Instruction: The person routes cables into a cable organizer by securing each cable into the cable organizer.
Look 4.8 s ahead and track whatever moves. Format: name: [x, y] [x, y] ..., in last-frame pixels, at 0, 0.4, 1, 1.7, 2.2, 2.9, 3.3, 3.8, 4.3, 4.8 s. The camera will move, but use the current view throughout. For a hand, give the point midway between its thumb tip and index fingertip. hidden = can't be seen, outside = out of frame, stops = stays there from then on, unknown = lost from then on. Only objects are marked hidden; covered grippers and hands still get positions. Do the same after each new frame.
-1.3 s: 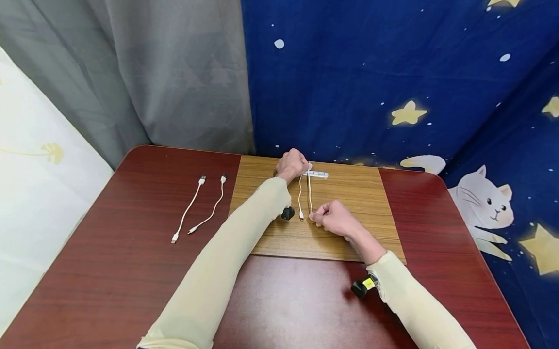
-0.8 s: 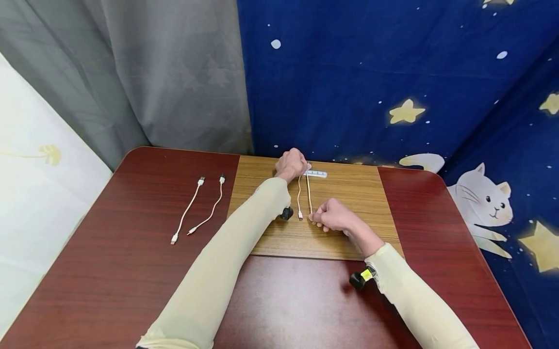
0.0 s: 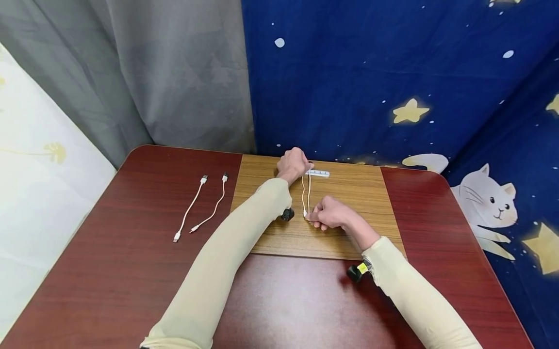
thin white USB cable: [216, 207] [216, 207] [216, 207] [216, 207] [216, 207] [216, 207] [214, 206] [215, 206] [211, 195] [215, 181]
left hand: [305, 165] [303, 162] [294, 173] [264, 184] [232, 179] [215, 182] [218, 180] [218, 180] [216, 168] [219, 154]
right hand: [305, 222] [307, 221] [308, 219] [293, 216] [282, 228] [271, 236] [271, 238] [274, 239] [258, 227] [241, 218]

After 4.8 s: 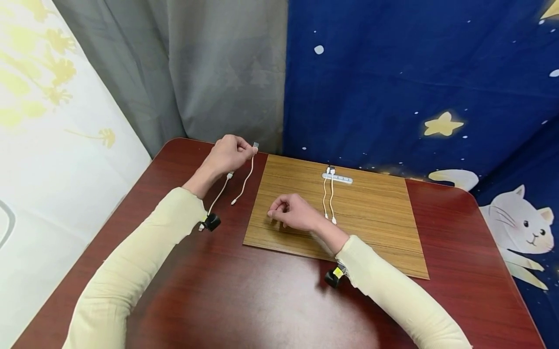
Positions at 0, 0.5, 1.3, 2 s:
thin white USB cable: [247, 177] [277, 174] stops
left hand: [249, 152] [266, 141] [260, 138] [255, 139]
right hand: [265, 215] [263, 198] [255, 202] [259, 208]

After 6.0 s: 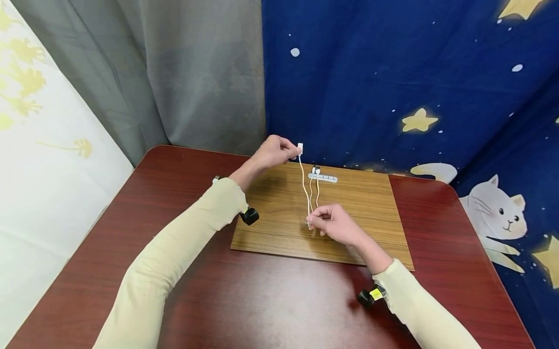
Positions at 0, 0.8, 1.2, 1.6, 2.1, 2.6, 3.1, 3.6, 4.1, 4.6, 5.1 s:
thin white USB cable: [303, 184] [310, 188] [313, 189] [314, 190] [317, 189] [318, 189] [318, 190] [321, 191] [322, 194] stops
left hand: [294, 153] [301, 155] [304, 155] [305, 156] [305, 156] [306, 157] [310, 159] [313, 161] [316, 165] [319, 166] [322, 167]
right hand: [303, 223] [307, 225] [310, 225] [311, 224] [312, 222] [313, 221] [314, 222] [315, 222] [317, 223] stops

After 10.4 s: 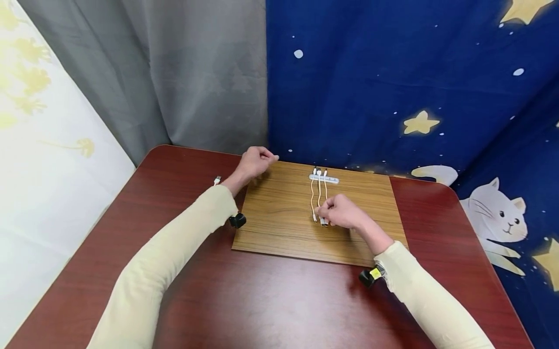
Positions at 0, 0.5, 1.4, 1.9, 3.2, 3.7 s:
white USB cable: [217, 181] [217, 181] [217, 181] [193, 206] [203, 185] [220, 164]
left hand: [271, 159] [237, 162] [211, 174] [210, 180] [217, 158] [228, 143]
right hand: [316, 215] [302, 218] [276, 220] [278, 221] [267, 216] [253, 205]

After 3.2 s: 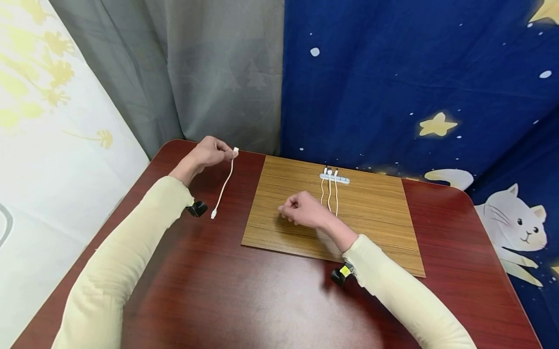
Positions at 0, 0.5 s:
white USB cable: [225, 183] [247, 163]
left hand: [229, 155] [240, 141]
right hand: [277, 214] [264, 203]

